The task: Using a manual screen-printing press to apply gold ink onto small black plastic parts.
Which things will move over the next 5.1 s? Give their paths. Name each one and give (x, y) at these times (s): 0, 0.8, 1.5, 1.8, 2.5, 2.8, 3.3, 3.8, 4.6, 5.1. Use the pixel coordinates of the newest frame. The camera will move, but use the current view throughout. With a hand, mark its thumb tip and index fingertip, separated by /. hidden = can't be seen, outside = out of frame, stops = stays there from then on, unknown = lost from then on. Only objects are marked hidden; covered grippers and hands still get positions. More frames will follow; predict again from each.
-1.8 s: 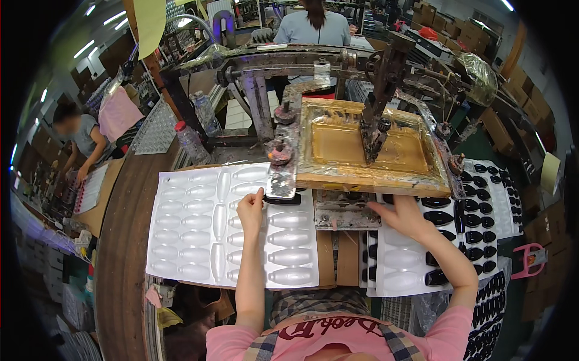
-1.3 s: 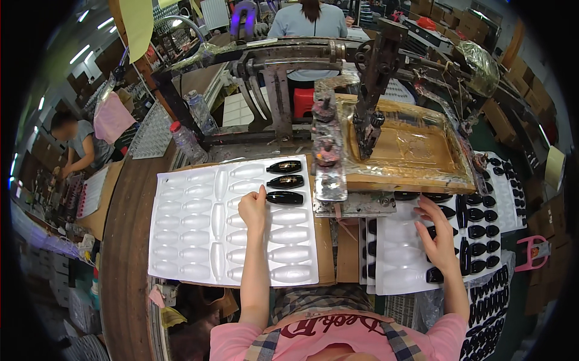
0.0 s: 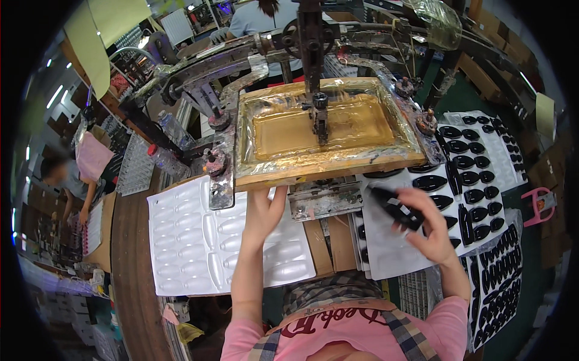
glossy black plastic bottle: hidden hidden hidden hidden hidden (234, 196) (273, 213) stops
glossy black plastic bottle: (396, 208) (389, 186) (384, 173) (385, 174) hidden hidden hidden hidden hidden (267, 231)
left hand: (284, 185)/(284, 176) (224, 185)/(225, 182) (253, 203)/(250, 203) (242, 193)/(240, 191) (273, 131)/(271, 126) (220, 194)/(221, 191) (251, 216)/(251, 216) (243, 215)/(240, 212) (262, 130)/(263, 128) (243, 236)/(244, 233)
right hand: (406, 232)/(403, 200) (322, 190)/(322, 171) (382, 183)/(388, 159) (390, 179)/(390, 157) (344, 180)/(342, 153) (320, 190)/(321, 166) (387, 167)/(386, 155) (387, 159)/(382, 139) (357, 181)/(354, 158) (339, 184)/(338, 161)

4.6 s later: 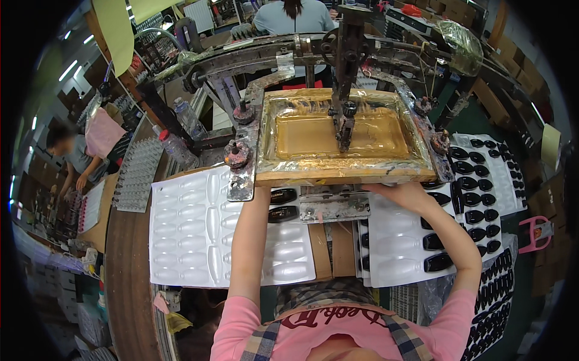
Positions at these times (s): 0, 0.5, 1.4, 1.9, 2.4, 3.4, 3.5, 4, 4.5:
glossy black plastic bottle: hidden (272, 230) (283, 232) stops
glossy black plastic bottle: hidden hidden hidden hidden (259, 230) (284, 252) stops
glossy black plastic bottle: (438, 263) (438, 263) (438, 263) (438, 263) (438, 263) (438, 202) (419, 188) hidden hidden
left hand: (280, 130)/(281, 128) (247, 232)/(248, 229) (257, 192)/(256, 185) (293, 133)/(294, 129) (232, 224)/(233, 221) (277, 176)/(277, 168) (295, 156)/(296, 148) (253, 140)/(255, 134) (215, 164)/(218, 162)
right hand: (368, 191)/(367, 169) (350, 192)/(351, 170) (399, 168)/(396, 142) (379, 188)/(380, 163) (342, 198)/(345, 176) (433, 217)/(443, 186) (416, 204)/(421, 171) (338, 190)/(341, 168) (414, 212)/(418, 190)

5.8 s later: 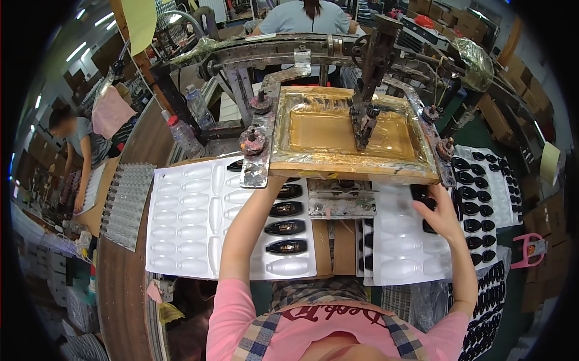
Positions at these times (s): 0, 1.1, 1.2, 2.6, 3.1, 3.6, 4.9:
glossy black plastic bottle: (422, 195) hidden hidden (239, 197) stops
glossy black plastic bottle: (430, 226) (432, 226) (433, 225) hidden hidden hidden (244, 212)
left hand: (311, 137)/(307, 132) (222, 181)/(221, 178) (221, 180)/(220, 176) (220, 186)/(221, 194) (229, 177)/(226, 179) (301, 132)/(303, 127) (238, 197)/(236, 190)
right hand: (415, 205)/(423, 181) (432, 240)/(442, 212) (434, 241)/(443, 213) (421, 199)/(430, 178) (441, 215)/(448, 195) (368, 188)/(372, 162) (434, 197)/(441, 180)

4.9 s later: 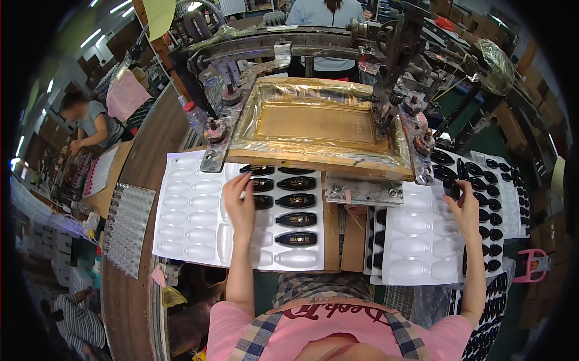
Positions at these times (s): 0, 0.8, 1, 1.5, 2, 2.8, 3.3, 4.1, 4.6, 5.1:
glossy black plastic bottle: hidden (258, 160) (247, 202) (250, 214) (253, 217) (264, 213) stops
glossy black plastic bottle: (451, 189) hidden hidden hidden hidden hidden hidden (298, 257) stops
glossy black plastic bottle: (443, 172) hidden hidden hidden (447, 172) (424, 192) hidden hidden hidden hidden
left hand: (253, 184)/(252, 177) (247, 155)/(249, 150) (225, 194)/(227, 187) (230, 210)/(233, 213) (234, 210)/(230, 217) (322, 143)/(327, 136) (258, 151)/(259, 143) (274, 260)/(273, 256) (270, 232)/(270, 226) (327, 133)/(327, 126)
right hand: (448, 201)/(456, 184) (359, 186)/(366, 160) (385, 189)/(391, 169) (446, 183)/(448, 172) (447, 180)/(453, 163) (417, 201)/(426, 178) (360, 187)/(356, 169) (431, 201)/(436, 182) (445, 167)/(440, 143) (435, 186)/(443, 163)

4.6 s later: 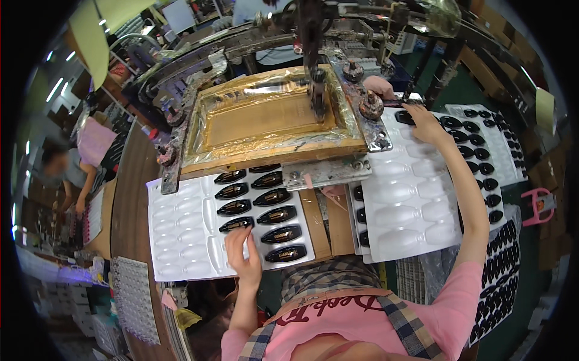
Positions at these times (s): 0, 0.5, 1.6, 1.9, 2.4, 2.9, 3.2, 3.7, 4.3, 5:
glossy black plastic bottle: hidden hidden (259, 246) (237, 246) (241, 244) (231, 245) stops
glossy black plastic bottle: (406, 117) hidden hidden hidden hidden hidden hidden (234, 203) (246, 263) (246, 263)
glossy black plastic bottle: hidden hidden hidden hidden hidden (470, 202) (431, 166) hidden hidden hidden
left hand: (251, 236)/(248, 230) (282, 125)/(282, 119) (235, 227)/(239, 234) (214, 242)/(221, 254) (219, 238)/(222, 251) (251, 174)/(250, 169) (280, 122)/(278, 113) (208, 197)/(202, 188) (227, 268)/(221, 263) (259, 163)/(257, 156)
right hand: (417, 128)/(405, 104) (407, 150)/(410, 124) (407, 185)/(407, 158) (418, 188)/(416, 166) (443, 187)/(444, 169) (467, 209)/(476, 195) (435, 173)/(436, 147) (321, 168)/(326, 144) (437, 169)/(446, 147) (451, 161)/(449, 146)

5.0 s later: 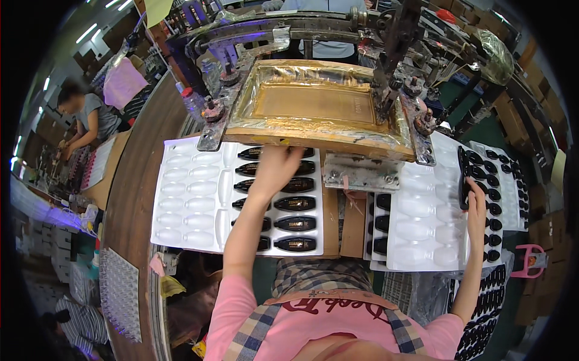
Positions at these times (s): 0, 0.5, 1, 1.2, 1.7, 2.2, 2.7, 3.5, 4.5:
glossy black plastic bottle: hidden hidden (218, 138) (220, 145) (224, 157) (229, 148) (236, 152) stops
glossy black plastic bottle: (464, 192) hidden hidden hidden hidden hidden hidden (312, 172) (372, 238)
left hand: (301, 145)/(300, 138) (323, 112)/(323, 109) (199, 143)/(200, 142) (206, 152)/(205, 152) (223, 166)/(219, 160) (226, 168)/(227, 163) (311, 138)/(314, 128) (270, 166)/(271, 156) (317, 240)/(317, 226)
right hand: (470, 194)/(471, 179) (381, 166)/(387, 145) (410, 171)/(415, 156) (448, 172)/(454, 161) (462, 178)/(470, 167) (464, 171)/(472, 160) (464, 168)/(461, 158) (372, 180)/(380, 154) (378, 263)/(399, 232)

